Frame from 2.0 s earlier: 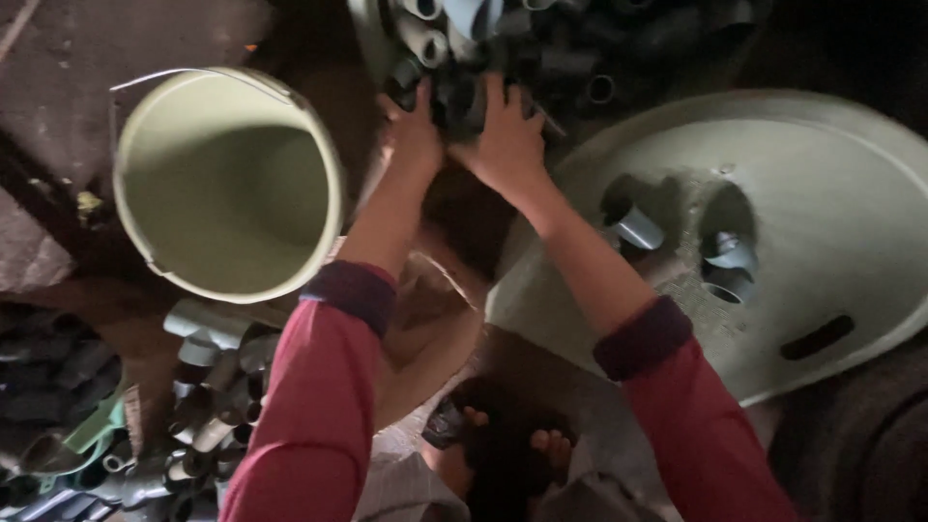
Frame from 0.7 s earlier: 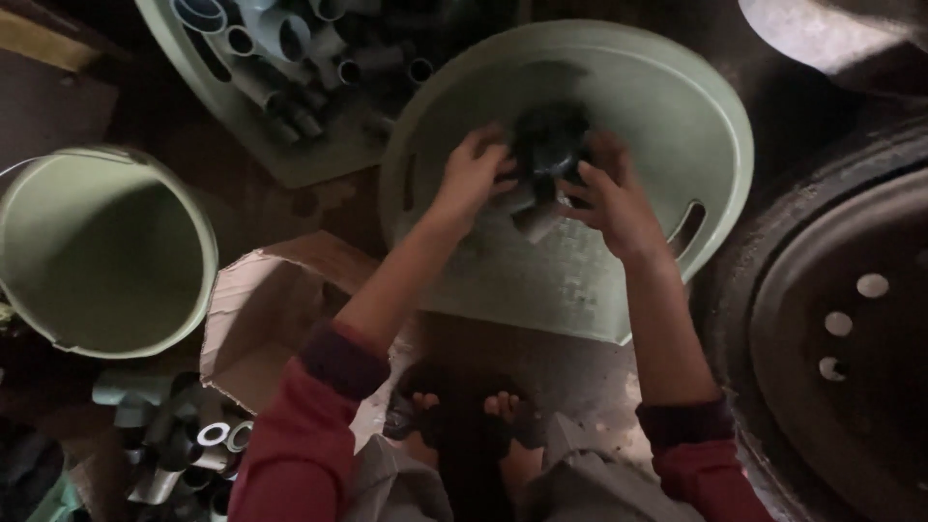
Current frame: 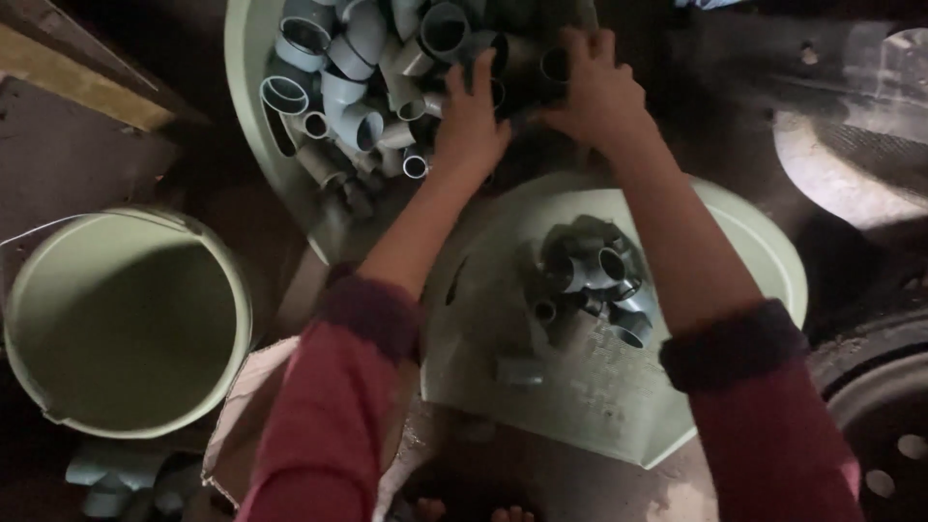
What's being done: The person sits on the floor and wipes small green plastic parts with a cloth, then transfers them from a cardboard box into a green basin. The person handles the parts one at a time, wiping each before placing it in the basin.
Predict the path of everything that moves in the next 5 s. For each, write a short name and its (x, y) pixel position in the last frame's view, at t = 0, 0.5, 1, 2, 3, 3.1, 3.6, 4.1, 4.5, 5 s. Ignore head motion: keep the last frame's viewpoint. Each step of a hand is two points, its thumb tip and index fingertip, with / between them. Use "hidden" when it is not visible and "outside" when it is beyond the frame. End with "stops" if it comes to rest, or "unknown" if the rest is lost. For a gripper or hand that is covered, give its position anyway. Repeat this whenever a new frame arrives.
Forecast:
bunch of gray pipe tees and elbows: (471, 65) (465, 63) (466, 59) (604, 284) hidden hidden hidden hidden hidden hidden
bunch of dark pipe couplings: (554, 67) (550, 68) (554, 69) (660, 286) hidden hidden hidden hidden hidden hidden
short gray pipe coupling: (519, 371) (519, 371) (519, 371) (519, 371) (589, 435) (648, 427) (643, 435) hidden hidden hidden
small dark gray pipe connector: hidden (479, 450) (479, 450) (479, 450) (519, 399) (524, 369) hidden hidden hidden hidden
bunch of gray pipe elbows: hidden hidden hidden hidden hidden hidden hidden (371, 30) (358, 35) (358, 44)
left hand: (502, 125)/(492, 54) (508, 102)/(491, 54) (502, 73)/(494, 73) (606, 323)/(597, 308) (523, 427)/(507, 396) (544, 391)/(521, 355) (464, 274)/(437, 241) (377, 129)/(299, 89) (366, 130)/(311, 32) (339, 121)/(325, 65)
right hand: (538, 116)/(566, 32) (538, 120)/(529, 68) (552, 122)/(534, 75) (643, 309)/(677, 275) (568, 428)/(576, 399) (606, 394)/(618, 362) (610, 385)/(654, 361) (380, 138)/(368, 45) (396, 95)/(327, 31) (389, 77)/(349, 43)

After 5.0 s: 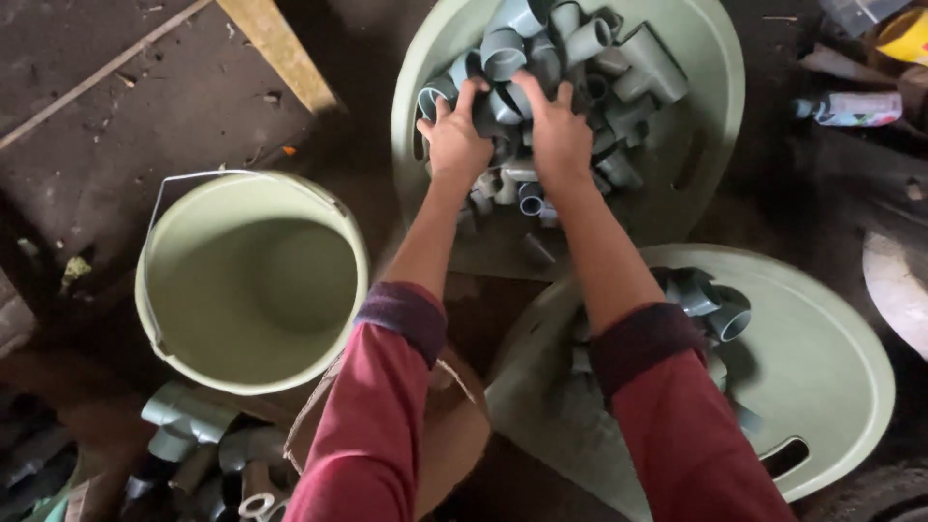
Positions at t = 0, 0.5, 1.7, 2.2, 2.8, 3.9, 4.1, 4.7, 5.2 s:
bunch of blue-gray pipe elbows: (452, 93) (533, 154) hidden hidden hidden hidden hidden hidden hidden
bunch of gray pipe elbows: (525, 80) (692, 158) hidden hidden hidden hidden hidden hidden hidden
large bunch of mixed gray pipe fittings: hidden hidden (506, 169) (482, 147) (481, 134) (589, 153) (769, 274) (766, 357) hidden
left hand: (478, 141)/(484, 90) (522, 174)/(530, 155) (498, 193)/(454, 164) (488, 166)/(463, 115) (477, 134)/(460, 108) (618, 175)/(597, 155) (786, 299)/(745, 290) (752, 337)/(783, 302) (486, 224)/(457, 193)
right hand: (543, 115)/(518, 78) (660, 192)/(728, 145) (636, 291)/(649, 262) (496, 181)/(507, 113) (488, 164)/(507, 113) (591, 171)/(625, 160) (781, 292)/(813, 264) (799, 378)/(836, 357) (716, 328)/(739, 308)

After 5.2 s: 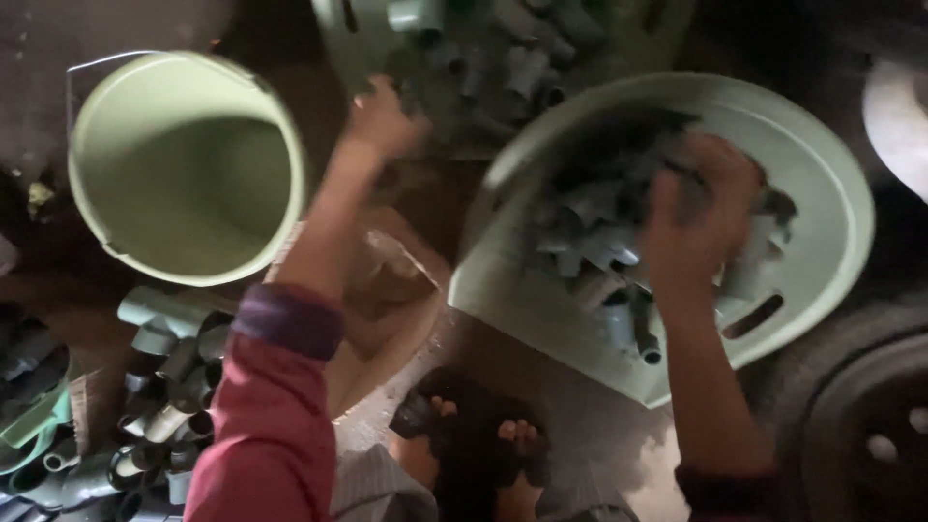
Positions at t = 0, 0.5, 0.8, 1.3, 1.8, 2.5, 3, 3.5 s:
handful of small dark pipe connectors: (405, 101) (405, 101) (413, 91) (397, 97) (427, 62) (653, 169) hidden hidden
handful of gray pipe connectors: hidden (485, 78) (472, 68) (480, 67) (561, 34) (744, 203) hidden hidden
left hand: (432, 109)/(398, 77) (453, 151)/(433, 86) (449, 155)/(428, 85) (436, 149)/(425, 106) (470, 90)/(463, 56) (633, 196)/(660, 149) (470, 52)/(448, 47) (349, 71)/(317, 44)
right hand: (666, 175)/(689, 145) (498, 112)/(454, 45) (480, 96)/(430, 67) (484, 97)/(440, 60) (545, 58)/(540, 27) (699, 222)/(757, 159) (795, 202)/(791, 182) (660, 40)/(696, 18)

